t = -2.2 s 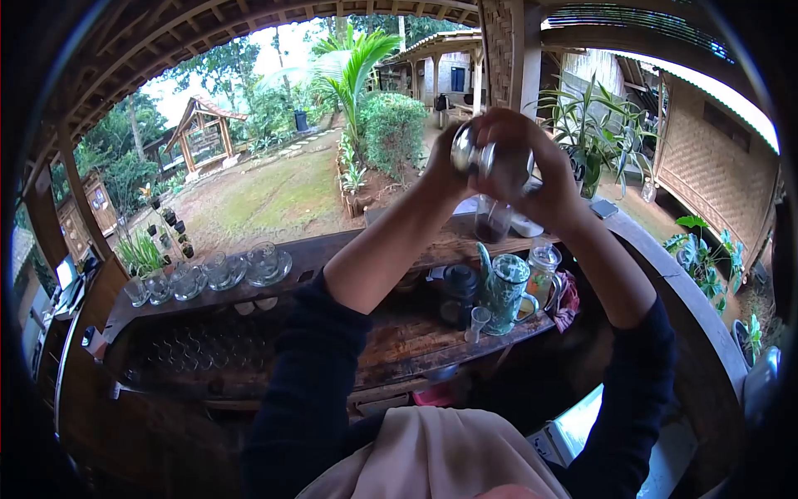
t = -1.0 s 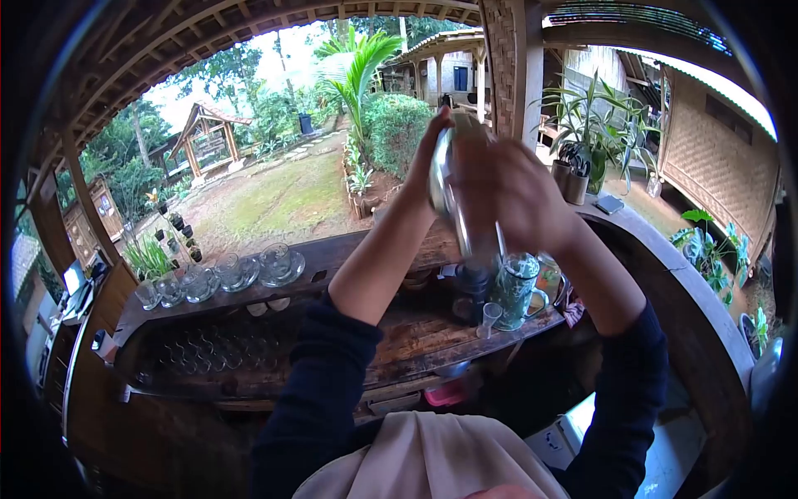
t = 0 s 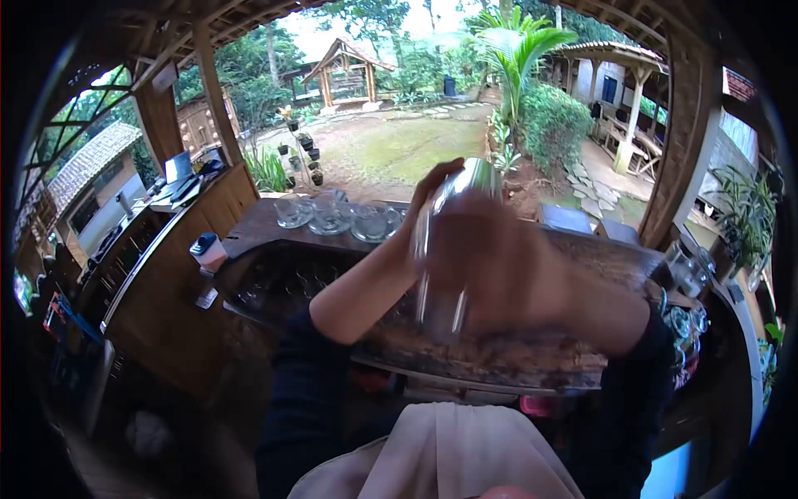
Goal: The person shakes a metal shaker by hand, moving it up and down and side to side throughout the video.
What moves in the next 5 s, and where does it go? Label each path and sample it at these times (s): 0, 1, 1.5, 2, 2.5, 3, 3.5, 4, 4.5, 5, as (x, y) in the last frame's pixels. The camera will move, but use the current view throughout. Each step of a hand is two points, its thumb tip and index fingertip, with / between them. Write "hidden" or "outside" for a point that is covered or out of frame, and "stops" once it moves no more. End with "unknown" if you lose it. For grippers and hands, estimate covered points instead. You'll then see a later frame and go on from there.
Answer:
stainless steel cocktail shaker: (454, 243) (347, 281) (387, 246) (501, 189) (672, 215) (732, 284) (747, 318) (750, 321) (725, 277) (632, 237)
left hand: (453, 162)/(487, 173) (308, 206)/(354, 204) (370, 187)/(402, 193) (475, 175)/(506, 184) (648, 187)/(663, 201) (728, 215)/(738, 220) (758, 234)/(764, 243) (759, 254)/(764, 247) (723, 207)/(735, 229) (615, 216)/(630, 220)
right hand: (459, 300)/(438, 273) (348, 350)/(328, 347) (379, 287)/(368, 264) (505, 223)/(504, 178) (678, 244)/(692, 214) (735, 305)/(754, 273) (740, 315)/(765, 288) (729, 375)/(734, 375) (726, 309)/(733, 292) (632, 263)/(646, 222)

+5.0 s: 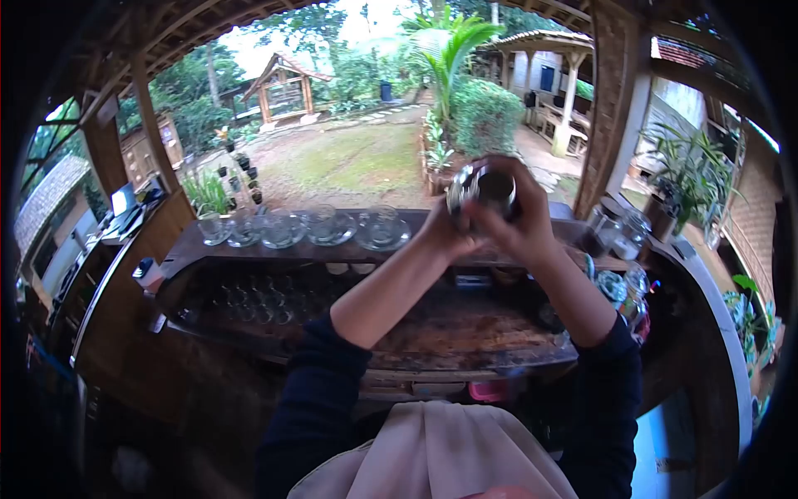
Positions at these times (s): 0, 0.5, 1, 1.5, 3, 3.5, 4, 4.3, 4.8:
stainless steel cocktail shaker: (480, 196) (293, 240) (211, 294) (183, 300) (685, 202) (692, 208) (614, 275) (461, 263) (259, 302)
left hand: (467, 181)/(493, 182) (296, 184)/(321, 188) (217, 215)/(244, 212) (156, 272)/(168, 225) (667, 162)/(684, 172) (665, 151)/(686, 161) (615, 189)/(632, 184) (453, 197)/(487, 205) (249, 227)/(282, 219)
right hand: (466, 220)/(476, 174) (257, 262)/(249, 225) (205, 336)/(182, 332) (201, 366)/(181, 364) (692, 239)/(708, 207) (694, 256)/(721, 216) (605, 285)/(612, 244) (452, 324)/(441, 298) (254, 352)/(232, 346)

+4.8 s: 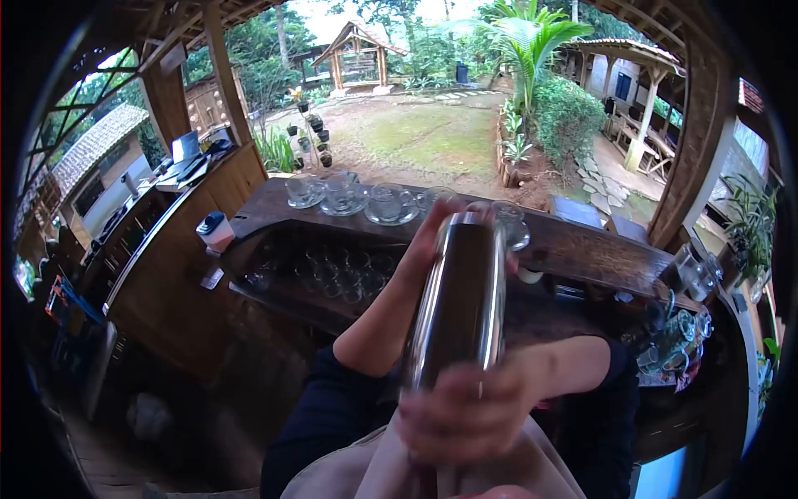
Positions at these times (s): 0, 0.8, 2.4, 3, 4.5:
stainless steel cocktail shaker: (456, 318) (316, 287) (721, 236) (750, 332) (462, 294)
left hand: (431, 213)/(481, 214) (318, 233)/(357, 219) (707, 205)/(715, 215) (767, 239)/(771, 254) (443, 226)/(467, 223)
right hand: (442, 379)/(425, 377) (298, 363)/(277, 350) (727, 269)/(741, 244) (752, 338)/(757, 327) (432, 335)/(438, 277)

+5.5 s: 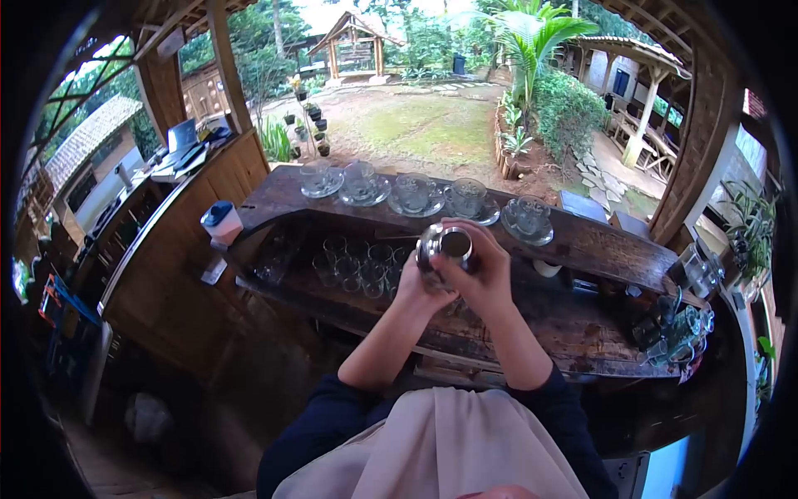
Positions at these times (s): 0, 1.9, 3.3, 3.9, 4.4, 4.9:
stainless steel cocktail shaker: (445, 249) (757, 328) (736, 293) (545, 207) (432, 227) (399, 269)
left hand: (423, 241)/(447, 240) (766, 259)/(773, 268) (738, 232)/(743, 239) (516, 176)/(538, 180) (402, 198)/(430, 192) (362, 213)/(391, 199)
right hand: (430, 293)/(443, 246) (744, 342)/(760, 324) (724, 322)/(741, 301) (539, 247)/(564, 212) (424, 257)/(428, 221) (372, 307)/(378, 253)

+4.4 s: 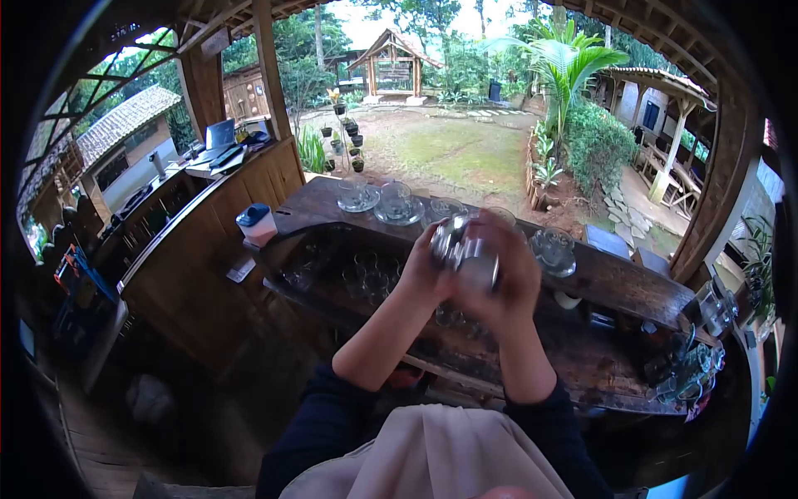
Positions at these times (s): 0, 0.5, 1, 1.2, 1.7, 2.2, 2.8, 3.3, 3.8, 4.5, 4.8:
stainless steel cocktail shaker: (465, 249) (433, 285) (434, 312) (453, 248) (535, 254) (640, 284) (754, 357) hidden (758, 332) (691, 336) (626, 288)
left hand: (438, 220)/(464, 218) (402, 231)/(430, 220) (406, 252)/(440, 213) (431, 215)/(456, 214) (493, 247)/(515, 236) (597, 259)/(617, 257) (769, 272)/(772, 273) unknown
right hand: (458, 276)/(464, 243) (407, 316)/(419, 268) (422, 385)/(421, 367) (446, 299)/(453, 257) (530, 300)/(545, 267) (655, 313)/(666, 281) unknown

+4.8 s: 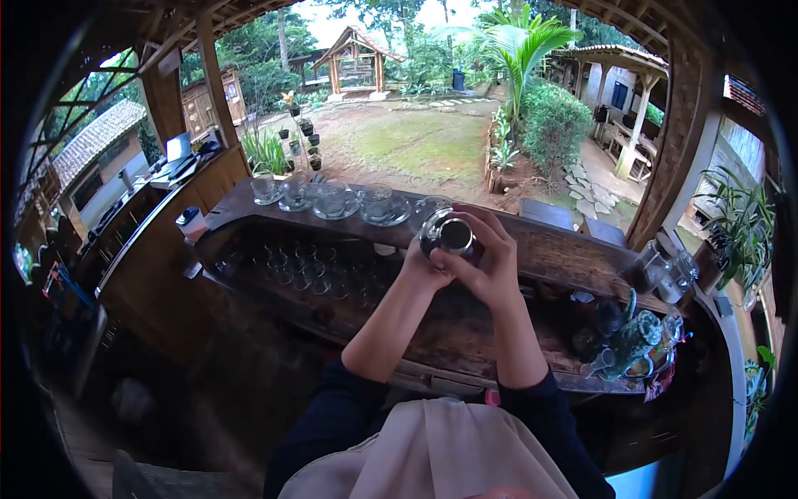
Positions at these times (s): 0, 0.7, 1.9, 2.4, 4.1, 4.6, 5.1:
stainless steel cocktail shaker: (448, 237) (268, 277) (307, 279) (280, 260) (563, 309) (662, 278) (709, 274)
left hand: (442, 229)/(465, 226) (259, 223)/(298, 215) (293, 282)/(316, 273) (258, 250)/(287, 233) (556, 227)/(590, 230) (655, 237)/(679, 243) (697, 250)/(706, 257)
right hand: (442, 277)/(451, 231) (262, 329)/(246, 334) (283, 302)/(283, 272) (257, 294)/(256, 254) (549, 297)/(570, 267) (662, 312)/(687, 286) (699, 301)/(728, 269)

